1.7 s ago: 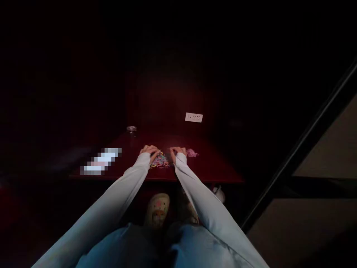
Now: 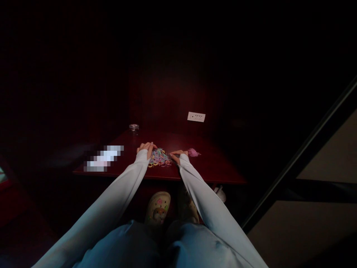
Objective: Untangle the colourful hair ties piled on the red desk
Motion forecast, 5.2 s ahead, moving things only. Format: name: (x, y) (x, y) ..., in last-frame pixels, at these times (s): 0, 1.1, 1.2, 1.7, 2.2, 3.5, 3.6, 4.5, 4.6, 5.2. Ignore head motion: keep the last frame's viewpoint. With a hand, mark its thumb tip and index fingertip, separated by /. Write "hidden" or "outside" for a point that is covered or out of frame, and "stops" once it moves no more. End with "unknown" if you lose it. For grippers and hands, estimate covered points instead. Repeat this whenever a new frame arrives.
left hand: (151, 142)/(156, 150) (154, 144)/(158, 153) (154, 144)/(158, 153) (161, 151)/(161, 156) (160, 150)/(161, 156) (159, 150)/(160, 157) (159, 150)/(160, 158) (158, 149)/(159, 157) (158, 149)/(159, 157) (148, 143)/(150, 140)
right hand: (170, 154)/(170, 154) (167, 156)/(167, 157) (167, 156)/(167, 157) (179, 148)/(178, 150) (181, 146)/(180, 149) (180, 153)/(178, 151) (181, 153)/(178, 151) (186, 150)/(183, 150) (188, 151)/(186, 151) (170, 153)/(168, 152)

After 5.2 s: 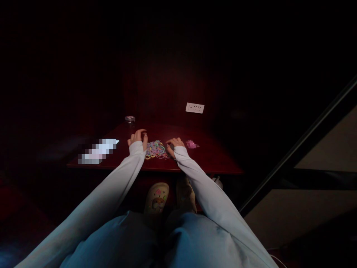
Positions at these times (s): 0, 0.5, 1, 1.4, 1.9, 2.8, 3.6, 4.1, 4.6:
pink hair tie: hidden (169, 153) (168, 157) (167, 158) (175, 143) hidden hidden hidden hidden
left hand: (144, 135)/(146, 132) (139, 134)/(146, 136) (146, 135)/(152, 140) (146, 134)/(153, 141) (147, 134)/(153, 142) (146, 135)/(152, 141) (148, 134)/(153, 143) (155, 139)/(158, 142) (158, 141)/(159, 144)
right hand: (167, 145)/(165, 144) (173, 153)/(172, 150) (167, 157)/(170, 156) (164, 157)/(169, 159) (175, 142)/(175, 146) (149, 154)/(152, 153) (151, 153)/(153, 153) (159, 142)/(159, 144) (159, 143)/(158, 145)

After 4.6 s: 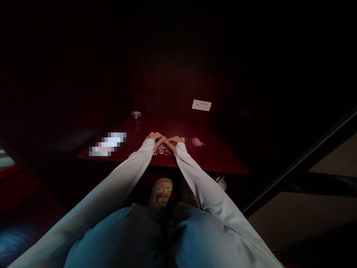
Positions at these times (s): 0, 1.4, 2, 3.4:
pink hair tie: (166, 139) (165, 139) (165, 139) (185, 135)
right hand: (165, 139)/(164, 141) (165, 141)/(165, 143) (165, 140)/(165, 142) (184, 135)/(185, 138)

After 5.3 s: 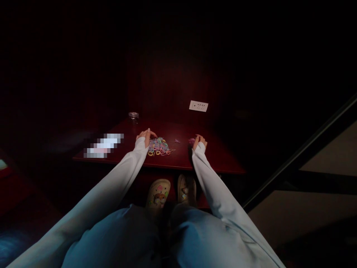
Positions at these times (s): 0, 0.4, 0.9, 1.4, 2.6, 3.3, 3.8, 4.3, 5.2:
left hand: (148, 128)/(156, 139) (150, 131)/(157, 139) (145, 131)/(150, 133) (148, 132)/(153, 134) (156, 138)/(158, 140) (154, 137)/(157, 139) (149, 134)/(154, 136) (153, 134)/(158, 138) (157, 135)/(160, 142)
right hand: (196, 138)/(194, 135) (167, 145)/(165, 143) (156, 147)/(157, 145) (158, 146)/(155, 142) (165, 137)/(165, 141) (181, 136)/(181, 139) (170, 139)/(170, 150) (169, 139)/(167, 148) (164, 154)/(166, 155)

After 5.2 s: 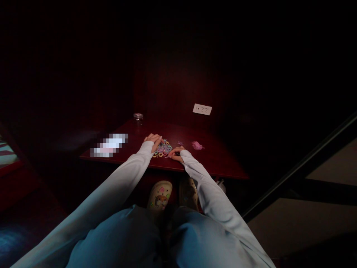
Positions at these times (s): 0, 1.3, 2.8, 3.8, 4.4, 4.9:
pink hair tie: (168, 156) (172, 150) (183, 144) hidden hidden hidden
left hand: (161, 137)/(163, 144) (169, 147)/(167, 150) (166, 142)/(165, 145) (164, 140)/(163, 145) (167, 146)/(167, 146) (169, 148)/(168, 148)
right hand: (167, 155)/(168, 156) (169, 148)/(171, 151) (183, 142)/(184, 145) (166, 154)/(167, 151) (170, 145)/(170, 147) (168, 143)/(169, 145)

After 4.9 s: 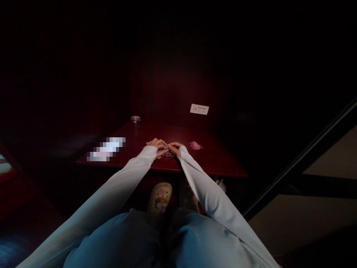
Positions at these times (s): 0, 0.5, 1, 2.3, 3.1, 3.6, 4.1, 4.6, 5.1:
pile of colourful hair ties: (166, 152) (166, 152) (166, 152) (161, 150) (161, 150) (157, 150) (157, 150) (160, 150) (160, 151)
left hand: (167, 150)/(166, 150) (166, 147)/(166, 150) (166, 147)/(165, 149) (160, 140)/(161, 146) unknown
right hand: (166, 144)/(167, 147) (166, 143)/(167, 146) (169, 142)/(168, 146) (193, 138)/(189, 141) (169, 143)/(166, 150) (154, 152)/(159, 152) (155, 149)/(159, 151) (162, 144)/(162, 147) (164, 144)/(163, 146)

